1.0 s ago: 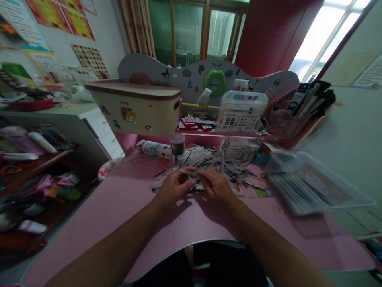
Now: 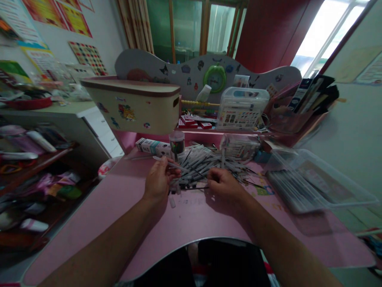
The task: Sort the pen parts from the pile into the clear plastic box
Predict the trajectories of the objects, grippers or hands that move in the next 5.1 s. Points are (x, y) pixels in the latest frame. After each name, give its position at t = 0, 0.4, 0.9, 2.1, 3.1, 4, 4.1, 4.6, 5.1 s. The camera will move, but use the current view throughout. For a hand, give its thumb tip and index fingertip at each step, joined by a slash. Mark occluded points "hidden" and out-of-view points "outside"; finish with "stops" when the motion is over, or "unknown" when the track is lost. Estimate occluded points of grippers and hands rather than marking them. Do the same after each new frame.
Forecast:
translucent grey pen barrel: (168, 162) (166, 162) (171, 164) (181, 167) stops
thin black pen refill: (196, 188) (197, 188) hidden (199, 180) hidden hidden hidden hidden hidden
left hand: (168, 156)/(171, 163) (163, 156)/(167, 162) (172, 158)/(174, 164) (177, 165)/(180, 165) (176, 165)/(179, 164) (182, 166)/(182, 166) stops

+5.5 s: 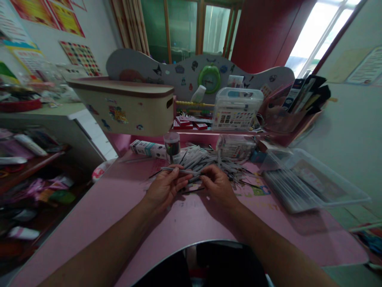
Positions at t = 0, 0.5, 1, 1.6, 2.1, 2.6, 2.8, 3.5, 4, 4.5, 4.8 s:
translucent grey pen barrel: (180, 171) (181, 171) (180, 171) (181, 171) (181, 171) (181, 171) (177, 169) (176, 170) (177, 170) (172, 168) (166, 168)
left hand: (179, 170)/(180, 168) (181, 171)/(181, 169) (180, 170)/(181, 169) (182, 170)/(182, 169) (181, 171)/(182, 169) (184, 171)/(182, 169) (180, 168)/(179, 167) (181, 168)/(179, 168) (181, 167)/(180, 168) (176, 166)/(176, 166) (166, 160)/(168, 162)
right hand: (200, 178)/(200, 177) (203, 174)/(203, 175) (201, 176)/(202, 178) (202, 175)/(204, 184) (202, 176)/(204, 184) (201, 177)/(204, 184) (199, 180)/(201, 186) (198, 178)/(200, 187) (197, 180)/(197, 182) (196, 187)/(195, 185) (183, 201)/(180, 202)

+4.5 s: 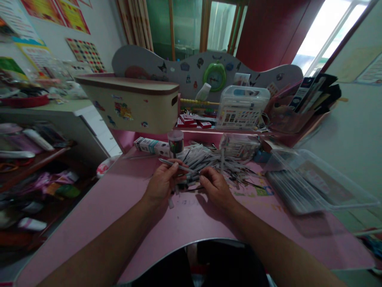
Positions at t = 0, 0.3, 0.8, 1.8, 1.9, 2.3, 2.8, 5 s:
translucent grey pen barrel: (175, 166) (170, 165) (170, 171) (197, 174) (197, 174) (198, 179) (198, 180) hidden
left hand: (180, 164)/(180, 164) (170, 158)/(172, 160) (172, 159)/(174, 160) (197, 181)/(201, 178) (198, 182)/(202, 180) (197, 185)/(204, 190) (199, 185)/(202, 189) (184, 171)/(189, 162)
right hand: (199, 186)/(198, 184) (186, 199)/(183, 200) (174, 227)/(175, 216) (210, 174)/(208, 172) (211, 171)/(208, 172) (205, 173)/(204, 177) (204, 171)/(206, 177) unknown

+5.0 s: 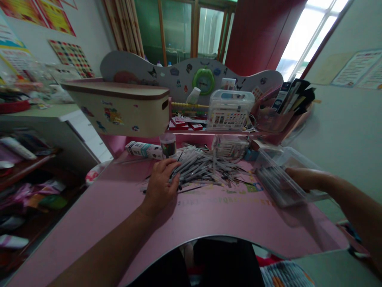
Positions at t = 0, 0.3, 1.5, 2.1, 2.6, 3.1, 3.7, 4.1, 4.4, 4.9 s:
thin black pen refill: hidden hidden hidden hidden hidden (213, 157) (212, 163) (217, 160) (200, 178) (202, 168)
translucent grey pen barrel: hidden hidden hidden hidden hidden hidden hidden hidden (193, 181) (183, 172)
left hand: (177, 173)/(181, 164) (177, 173)/(181, 165) (170, 170)/(175, 164) (171, 171)/(176, 167) (201, 210)/(201, 209) (194, 196)/(197, 195) (202, 208)/(200, 214) (198, 200)/(201, 200) (196, 187)/(198, 179) (184, 175)/(188, 170)

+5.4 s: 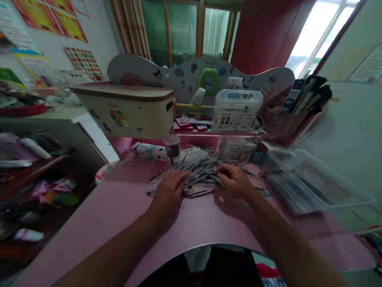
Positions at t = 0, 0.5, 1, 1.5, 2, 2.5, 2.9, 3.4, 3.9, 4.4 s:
translucent grey pen barrel: (186, 175) (187, 177) (180, 176) (183, 180) (190, 181) (196, 181) stops
left hand: (185, 181)/(193, 175) (186, 184)/(192, 177) (181, 176)/(182, 160) (185, 179)/(186, 162) unknown
right hand: (220, 176)/(218, 178) (218, 177)/(212, 168) (190, 196)/(187, 192) (197, 191)/(196, 193) (202, 190)/(200, 190) (202, 182)/(204, 178) (203, 185)/(201, 181) (203, 185)/(203, 186) (203, 190)/(201, 189) (203, 187)/(200, 186)

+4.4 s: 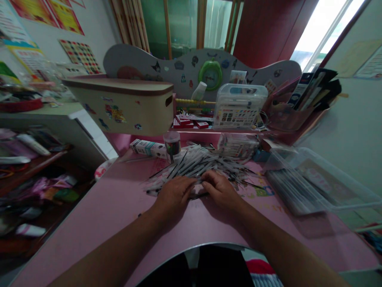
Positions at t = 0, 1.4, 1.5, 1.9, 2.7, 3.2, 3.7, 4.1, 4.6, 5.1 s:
translucent grey pen barrel: (198, 181) (191, 174) (183, 172) (179, 171) (177, 171) (179, 172) (179, 171) (177, 173) (181, 175) (182, 175)
left hand: (193, 188)/(199, 183) (185, 180)/(191, 177) (183, 175)/(187, 171) (180, 171)/(184, 167) (185, 170)/(183, 169) (183, 170)/(178, 170) (184, 170)/(178, 171) (187, 173)/(179, 173) (190, 176)/(183, 175) (192, 178)/(185, 177)
right hand: (204, 185)/(200, 185) (206, 179)/(205, 183) (202, 186)/(201, 186) (182, 200)/(181, 199) (196, 190)/(194, 192) (201, 187)/(197, 181) (201, 183)/(199, 182) (200, 181)/(202, 181) (197, 183)/(199, 187) (199, 186)/(203, 190)

